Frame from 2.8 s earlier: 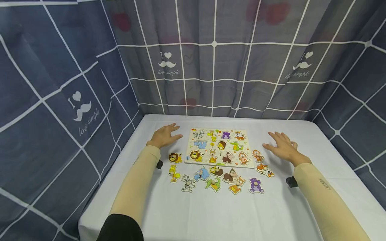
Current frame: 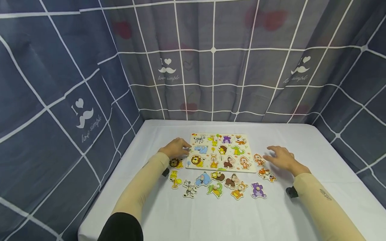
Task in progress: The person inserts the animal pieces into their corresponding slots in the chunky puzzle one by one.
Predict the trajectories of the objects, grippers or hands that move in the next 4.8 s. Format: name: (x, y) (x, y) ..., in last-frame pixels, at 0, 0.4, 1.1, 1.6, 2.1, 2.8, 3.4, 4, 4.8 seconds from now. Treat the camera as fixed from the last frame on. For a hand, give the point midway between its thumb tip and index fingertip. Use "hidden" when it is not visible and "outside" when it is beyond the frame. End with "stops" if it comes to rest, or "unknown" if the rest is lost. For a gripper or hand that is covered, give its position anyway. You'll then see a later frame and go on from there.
right hand: (266, 153) (266, 156) (266, 159) (265, 161) (261, 161) (258, 161) (258, 162) (261, 162) (254, 162)

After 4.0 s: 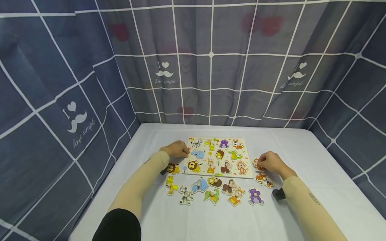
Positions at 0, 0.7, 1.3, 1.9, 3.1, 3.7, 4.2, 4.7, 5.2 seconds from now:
orange monkey puzzle piece: (258, 165) (251, 165) (244, 165) (242, 166) (242, 168) (242, 167) (242, 166) hidden hidden
right hand: (258, 167) (252, 167) (245, 167) (242, 169) (241, 171) (241, 170) (242, 170) (237, 171) (234, 177)

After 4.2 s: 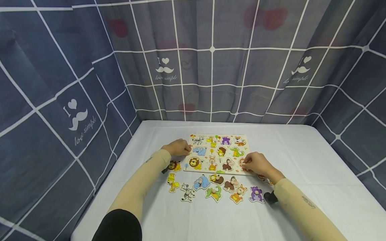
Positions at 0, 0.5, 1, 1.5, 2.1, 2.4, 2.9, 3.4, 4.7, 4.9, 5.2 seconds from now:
dark brown gorilla puzzle piece: (231, 184) (231, 184) (231, 184) (231, 184) (231, 184) (231, 185) (231, 185) (231, 184) (229, 177) (228, 175) (229, 171)
right hand: (244, 167) (240, 169) (236, 175) (231, 180) (230, 186) (230, 186) (231, 186) (232, 186) (229, 178) (228, 177) (230, 173)

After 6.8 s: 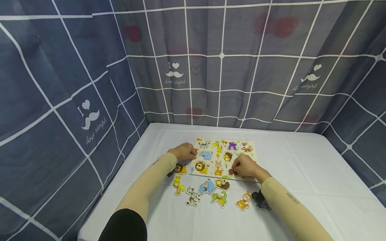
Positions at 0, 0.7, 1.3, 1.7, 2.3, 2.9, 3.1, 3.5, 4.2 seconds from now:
right hand: (233, 171) (235, 171) (237, 173) (239, 176) (243, 183) (249, 189) (253, 191) (258, 197) (259, 201)

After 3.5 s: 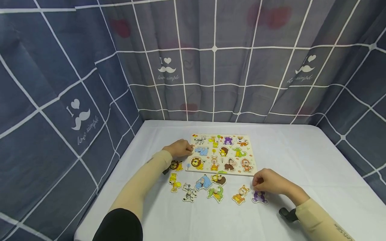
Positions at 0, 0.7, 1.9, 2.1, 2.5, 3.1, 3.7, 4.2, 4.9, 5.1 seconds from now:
purple bear puzzle piece: (259, 195) (259, 196) (259, 195) (260, 196) (259, 196) (260, 196) (257, 191) (252, 182) (246, 176) (245, 174)
right hand: (254, 191) (255, 195) (258, 197) (259, 198) (257, 198) (259, 198) (256, 193) (250, 183) (245, 177) (243, 175)

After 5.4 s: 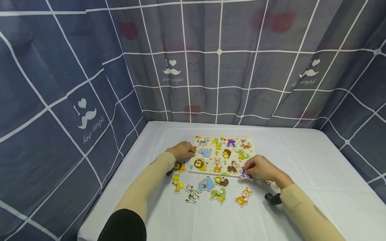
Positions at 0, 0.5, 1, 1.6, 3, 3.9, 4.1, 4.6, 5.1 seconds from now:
purple bear puzzle piece: (246, 173) (243, 168) (241, 164) (238, 160) (233, 150) (231, 145) stops
right hand: (246, 174) (242, 168) (240, 165) (237, 161) (232, 150) (231, 145) stops

